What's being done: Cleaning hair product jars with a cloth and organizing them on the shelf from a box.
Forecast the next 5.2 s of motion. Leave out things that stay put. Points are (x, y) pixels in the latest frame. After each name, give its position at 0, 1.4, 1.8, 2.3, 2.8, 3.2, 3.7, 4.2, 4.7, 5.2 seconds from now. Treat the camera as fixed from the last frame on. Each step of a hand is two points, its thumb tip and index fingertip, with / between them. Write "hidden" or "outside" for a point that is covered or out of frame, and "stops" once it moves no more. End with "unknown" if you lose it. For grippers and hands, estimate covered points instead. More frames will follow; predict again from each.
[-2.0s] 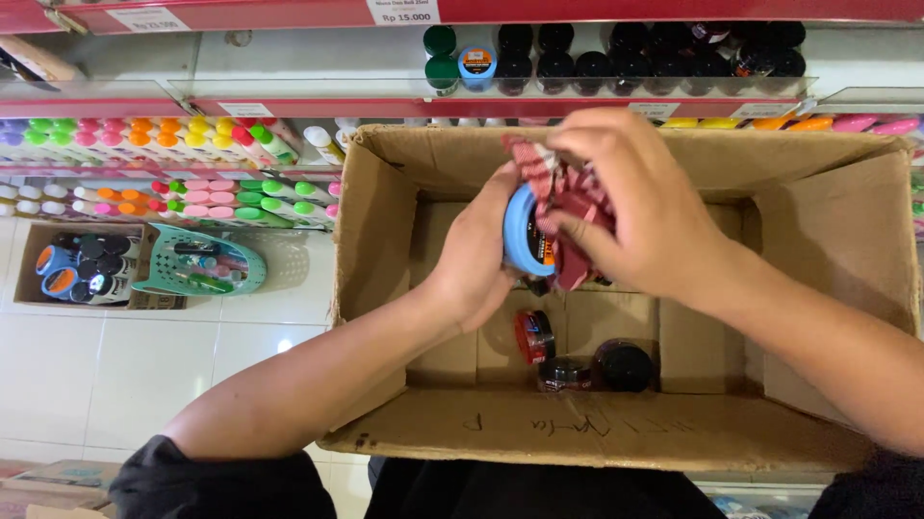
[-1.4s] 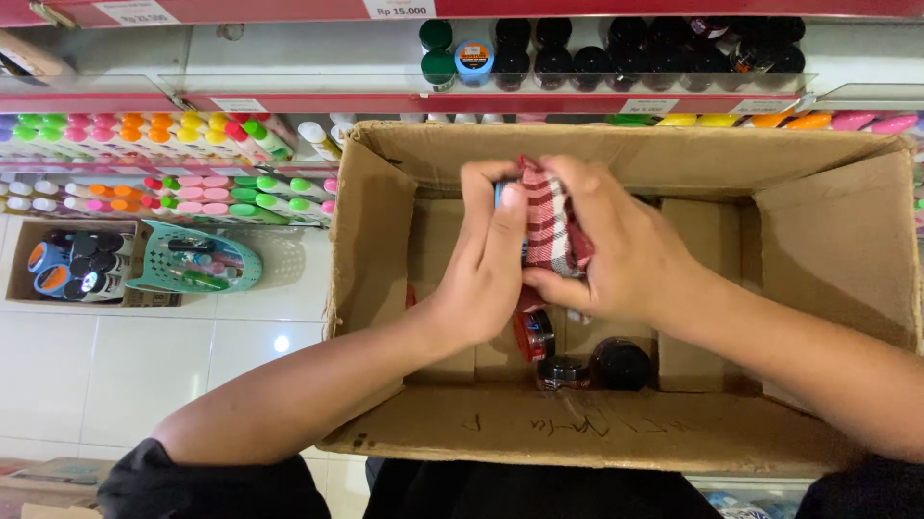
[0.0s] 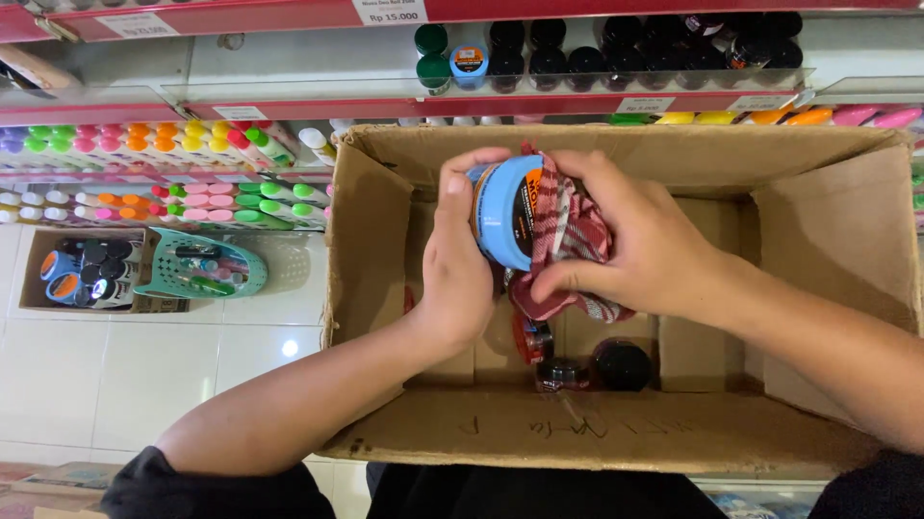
blue jar with orange and black label: (505, 211) (515, 208) (527, 213) (519, 206) (539, 241) (517, 222) (494, 197) (512, 241) (519, 231) (495, 218)
red and white checkered cloth: (569, 238) (582, 243) (604, 238) (577, 270) (622, 215) (616, 219) (574, 235) (562, 237) (557, 269) (543, 292)
left hand: (454, 177)/(501, 157) (498, 170)/(521, 179) (538, 197)/(541, 179) (537, 208)/(514, 185) (526, 203)/(552, 190) (479, 166)/(548, 181) (446, 157)/(503, 147) (495, 181)/(539, 188) (492, 181)/(525, 189) (444, 172)/(483, 172)
right hand: (539, 292)/(550, 165) (546, 254)/(542, 167) (577, 182)/(570, 163) (552, 231)/(553, 158) (598, 172)/(602, 142) (577, 185)/(586, 148) (549, 236)/(566, 173) (577, 237)/(562, 200) (554, 250)/(537, 231) (548, 285)/(520, 251)

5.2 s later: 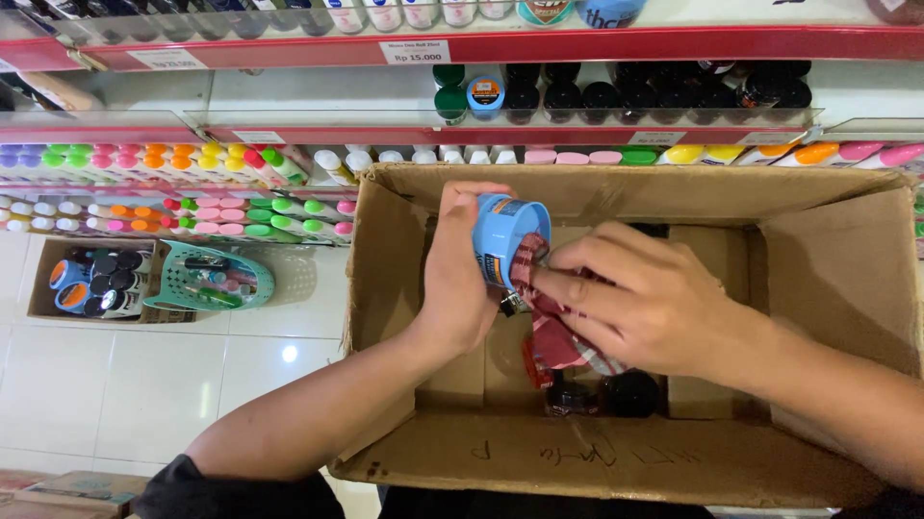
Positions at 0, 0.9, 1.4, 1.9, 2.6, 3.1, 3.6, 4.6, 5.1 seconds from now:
blue jar with orange and black label: (510, 242) (523, 249) (523, 270) (518, 268) (518, 247) (510, 237) (520, 228) (542, 260) (532, 254)
red and white checkered cloth: (557, 317) (590, 300) (550, 267) (581, 317) (573, 261) (575, 258) (612, 254) (601, 245) (601, 271)
left hand: (462, 198)/(498, 198) (486, 207)/(524, 197) (498, 221)/(540, 227) (506, 263)/(517, 227) (497, 223)/(522, 213) (537, 232)/(530, 209) (488, 203)/(512, 195) (493, 195)/(554, 205) (509, 204)/(547, 220)
right hand: (562, 309)/(537, 277) (604, 271)/(577, 223) (525, 341)/(548, 208) (550, 344)/(559, 221) (567, 318)/(581, 200) (567, 320)/(582, 202) (586, 258)/(612, 185) (609, 250)/(590, 202) (562, 287)/(592, 208)

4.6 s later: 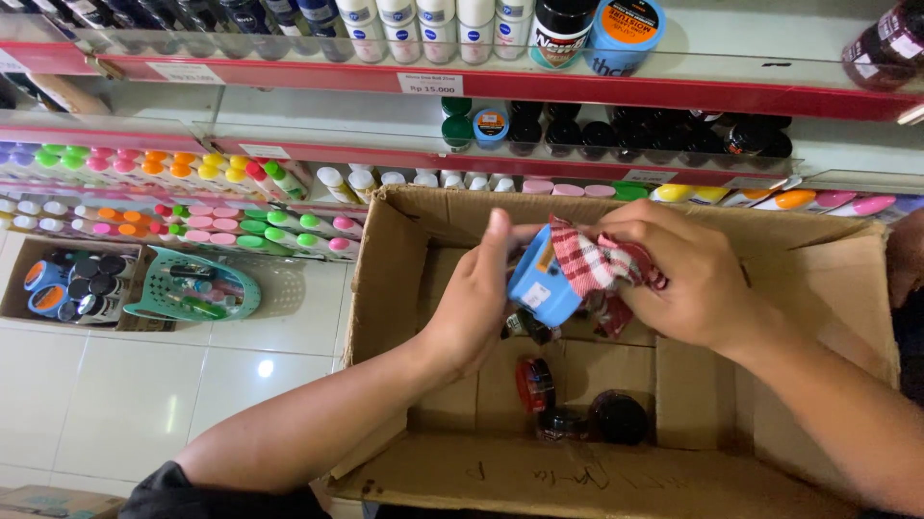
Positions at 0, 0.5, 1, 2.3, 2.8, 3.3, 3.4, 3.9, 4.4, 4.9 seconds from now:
blue jar with orange and black label: (546, 280) (537, 273) (524, 258) (515, 276) (523, 260) (497, 251) (499, 256) (489, 249) (505, 247) (526, 238)
red and white checkered cloth: (603, 268) (603, 293) (574, 278) (561, 291) (555, 297) (538, 276) (543, 280) (538, 271) (562, 260) (570, 263)
left hand: (502, 215)/(559, 228) (518, 225)/(552, 243) (500, 214)/(560, 221) (517, 255)/(522, 231) (527, 249)/(531, 233) (507, 217)/(527, 228) (511, 219)/(531, 229) (510, 216)/(535, 217) (469, 195)/(509, 210) (486, 198)/(495, 205)
right hand: (610, 274)/(595, 228) (565, 306)/(596, 233) (557, 322)/(566, 202) (539, 340)/(527, 223) (543, 301)/(544, 248) (522, 313)/(523, 197) (525, 318)/(521, 198) (536, 309)/(517, 197) (563, 266)/(540, 206) (537, 291)/(547, 187)

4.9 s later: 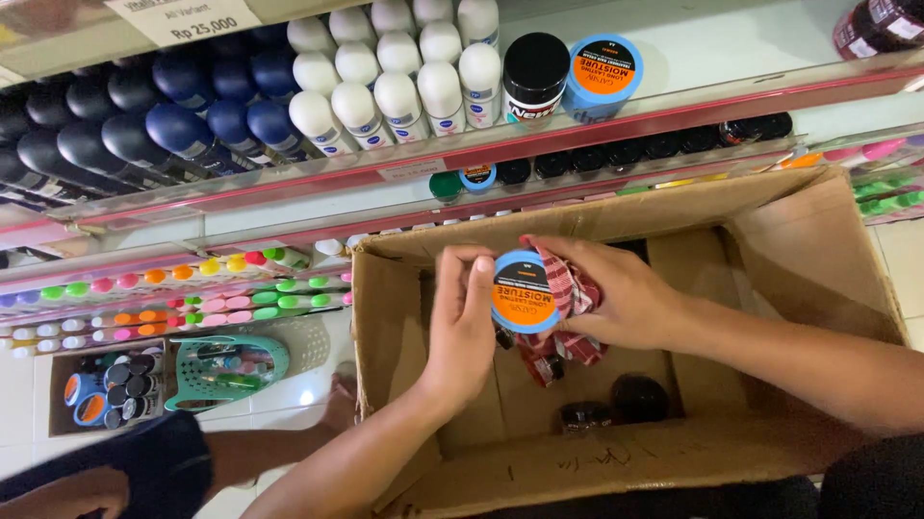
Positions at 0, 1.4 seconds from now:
blue jar with orange and black label: (525, 291) (542, 268)
red and white checkered cloth: (572, 303) (619, 224)
left hand: (480, 262)/(489, 265) (512, 231)/(526, 228)
right hand: (547, 333)/(535, 235) (625, 226)/(610, 182)

